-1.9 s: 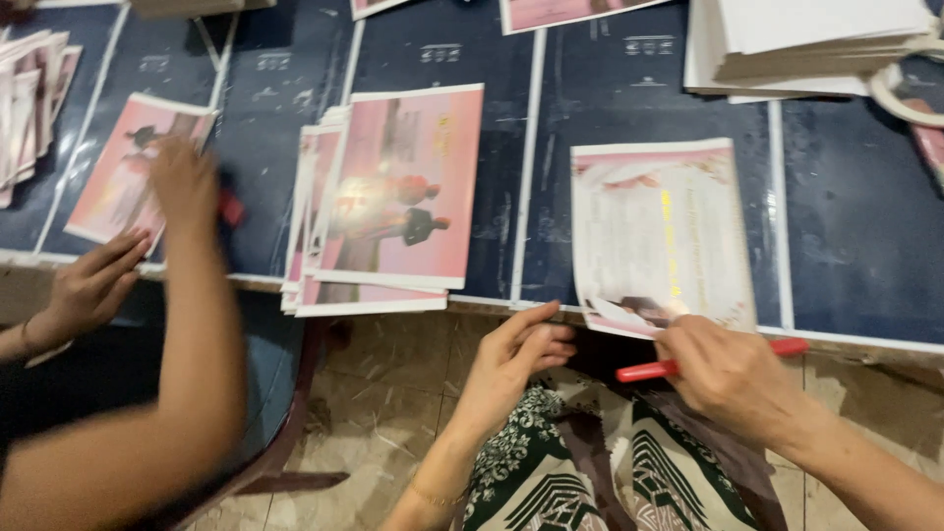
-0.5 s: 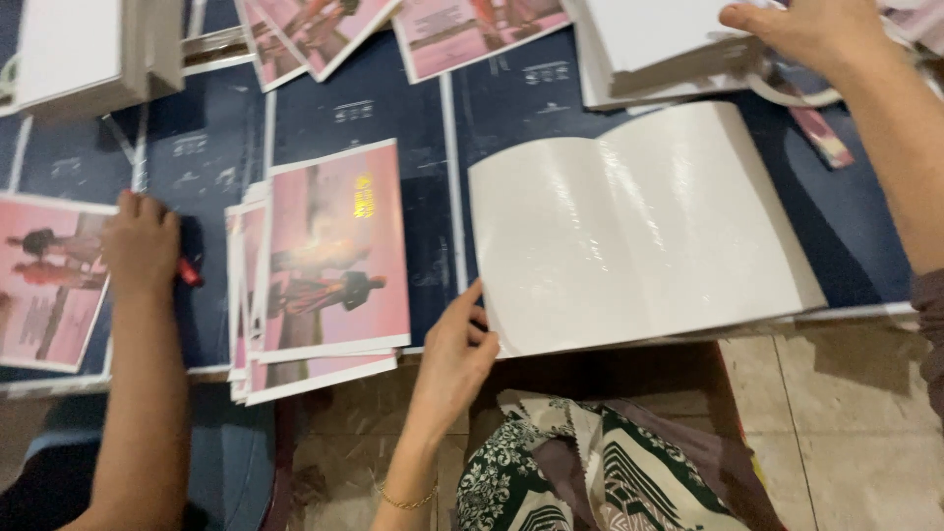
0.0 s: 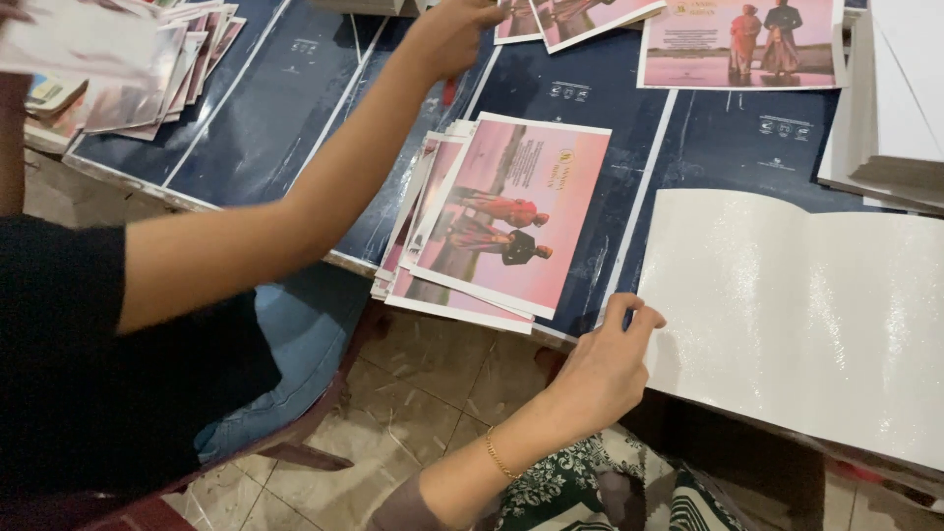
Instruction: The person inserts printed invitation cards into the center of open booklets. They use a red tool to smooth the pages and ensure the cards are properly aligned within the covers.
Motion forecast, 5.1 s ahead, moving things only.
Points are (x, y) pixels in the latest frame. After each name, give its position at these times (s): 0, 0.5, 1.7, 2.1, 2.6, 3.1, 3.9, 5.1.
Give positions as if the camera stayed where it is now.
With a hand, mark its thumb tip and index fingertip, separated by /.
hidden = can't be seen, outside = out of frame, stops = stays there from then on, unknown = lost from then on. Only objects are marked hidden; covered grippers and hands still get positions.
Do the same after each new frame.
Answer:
red pen-shaped tool: hidden hidden (875, 408) (884, 409) outside (833, 422) (752, 375) (841, 182)
pink folded invitation cover: (804, 324) (819, 328) (817, 314) (823, 318) (821, 343) (757, 303) (757, 301) (691, 264)
white insert card: outside outside (719, 295) (722, 296) (728, 317) hidden hidden hidden
left hand: (628, 367)/(657, 329) (674, 310)/(674, 276) (631, 331)/(639, 262) (646, 363)/(656, 294) (645, 377)/(661, 308) (674, 313)/(672, 255) (665, 358)/(672, 267) (631, 265)/(630, 203)

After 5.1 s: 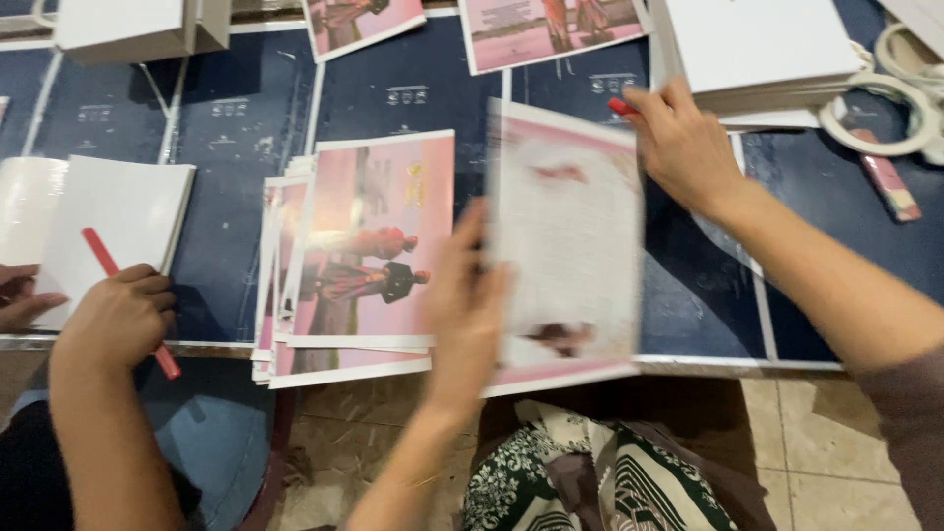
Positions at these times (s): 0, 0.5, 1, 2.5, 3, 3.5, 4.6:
red pen-shaped tool: (671, 122) (614, 167) (786, 429) hidden (778, 299) (773, 315) (767, 352)
pink folded invitation cover: (563, 243) (368, 242) (373, 233) stops
pink folded invitation cover: (552, 28) (537, 96) (629, 251) (723, 249) (782, 238) (730, 251) (678, 240)
white insert card: hidden hidden hidden hidden (630, 233) (619, 261) (600, 255)
left hand: (503, 267)/(480, 206) (452, 268)/(435, 222) (582, 367)/(602, 358) (549, 331)/(552, 339) (556, 302)/(543, 244) (539, 316)/(543, 260) (578, 323)/(578, 274)
right hand: (630, 127)/(626, 97) (540, 194)/(553, 149) (732, 427)/(735, 420) unknown

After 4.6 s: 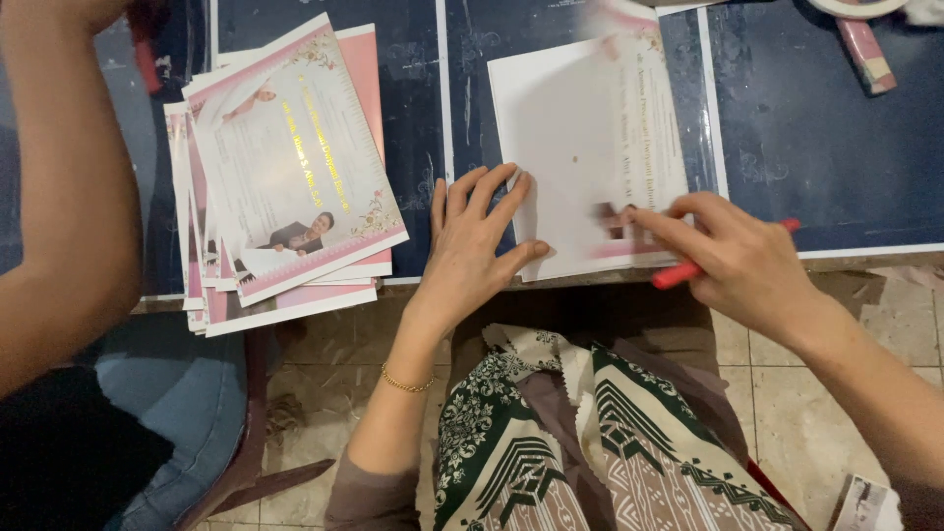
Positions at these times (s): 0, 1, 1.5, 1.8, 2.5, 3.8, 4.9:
red pen-shaped tool: (726, 252) (589, 183) (681, 258) (684, 45) (811, 192) (814, 185) (669, 294)
pink folded invitation cover: (634, 140) (592, 151) (593, 155) (597, 157) (599, 239) (297, 140) (297, 140)
pink folded invitation cover: hidden hidden hidden (277, 4) (277, 4) outside (608, 150)
left hand: (530, 240)/(527, 187) (536, 249)/(496, 153) (535, 248)/(526, 178) (535, 250)/(549, 196) (530, 281)/(551, 260) outside (543, 299)/(546, 261)
right hand: (709, 259)/(657, 232) (537, 175)/(513, 168) (632, 254)/(603, 245) (633, 26)/(624, 24) (770, 162)/(765, 145) (769, 155)/(762, 139) (613, 290)/(604, 276)

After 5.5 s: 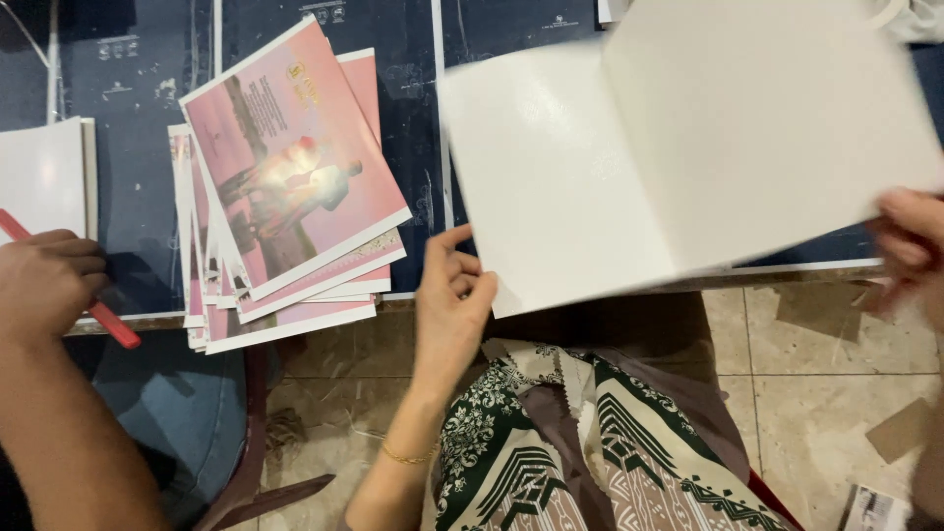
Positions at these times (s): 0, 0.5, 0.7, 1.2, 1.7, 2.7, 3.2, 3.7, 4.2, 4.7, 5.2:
red pen-shaped tool: (903, 273) (860, 240) (840, 225) (782, 181) (737, 247) (731, 395) (684, 247) (660, 230) (645, 172) (718, 65) (654, 99)
pink folded invitation cover: (664, 155) (656, 181) (671, 175) (655, 275) (655, 275) (653, 205) (593, 166) (595, 171) (598, 175) (606, 187) (266, 101)
white insert card: hidden hidden hidden (600, 119) (564, 184) (564, 216) hidden hidden hidden hidden hidden
left hand: (492, 276)/(479, 233) (507, 286)/(502, 229) (505, 276)/(505, 226) (512, 220)/(493, 167) (496, 278)/(490, 238) (514, 304)/(505, 239) (509, 227)/(505, 172) (536, 262)/(503, 180) (534, 267)/(528, 205) (557, 312)/(554, 227) (104, 170)/(71, 167)

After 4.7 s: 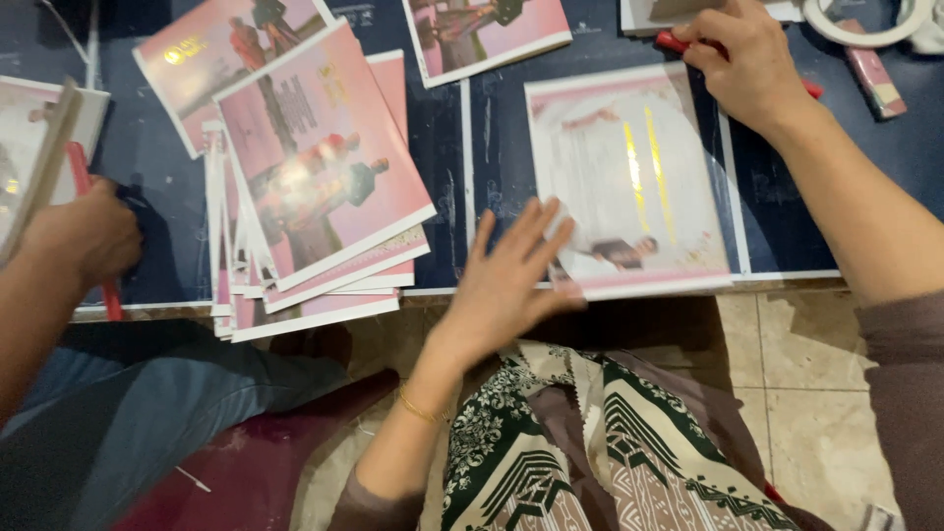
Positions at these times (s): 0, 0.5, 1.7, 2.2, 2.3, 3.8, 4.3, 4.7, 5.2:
red pen-shaped tool: (739, 65) (676, 95) (677, 304) (663, 310) (666, 305) hidden (748, 193) (746, 230) (719, 223)
pink folded invitation cover: (627, 180) (314, 80) (330, 171) stops
pink folded invitation cover: (487, 32) hidden (619, 193) (641, 198) (647, 193) (693, 166) (730, 134) stops
white insert card: hidden hidden hidden hidden hidden hidden (595, 124) (581, 161) (588, 170)
left hand: (576, 302)/(575, 218) (170, 137)/(141, 133) (547, 300)/(547, 266) (564, 290)/(555, 246) (573, 285)/(563, 239) (512, 275)/(516, 234) (520, 216)/(506, 159) (515, 241)/(506, 198) (513, 249)/(505, 200)
right hand: (696, 46)/(682, 41) (608, 106)/(609, 47) (639, 304)/(630, 308) (622, 316)/(606, 311) (621, 305)/(610, 300) unknown

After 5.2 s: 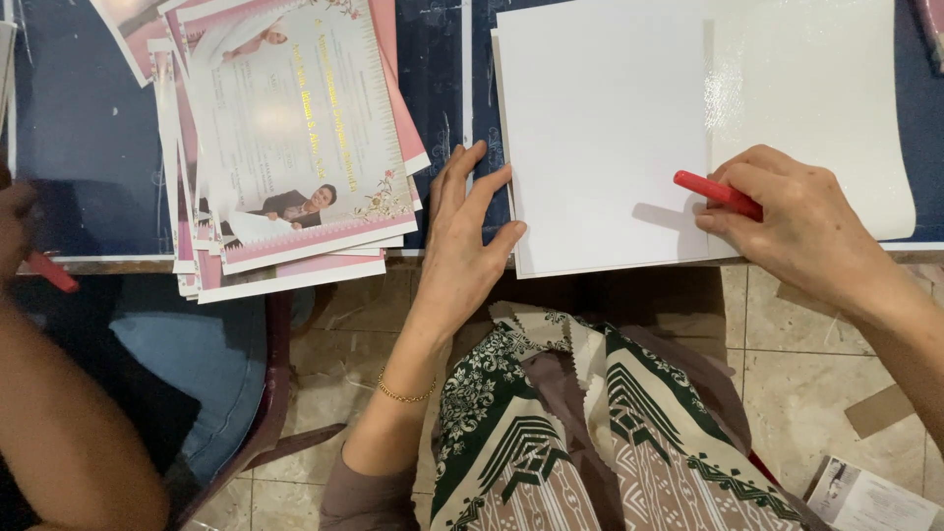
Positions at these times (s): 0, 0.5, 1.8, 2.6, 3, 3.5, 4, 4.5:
red pen-shaped tool: (745, 204) (770, 256) (729, 179) (756, 190) (780, 199) (575, 59) (749, 184) (737, 107)
pink folded invitation cover: (745, 111) (713, 128) (631, 122) (633, 112) (631, 122) (627, 116) (628, 119) (493, 61)
left hand: (514, 223)/(508, 167) (545, 255)/(534, 174) (549, 225)/(528, 108) (553, 238)/(549, 153) (552, 240)/(548, 157) (552, 237)/(552, 165) (554, 221)/(565, 128) (381, 133)/(350, 59)
right hand: (701, 217)/(727, 215) (720, 271)/(716, 253) (652, 219)/(692, 153) (642, 219)/(689, 143) (714, 204)/(690, 168) (546, 33)/(523, 19) (686, 151)/(660, 142) (714, 98)/(685, 85)

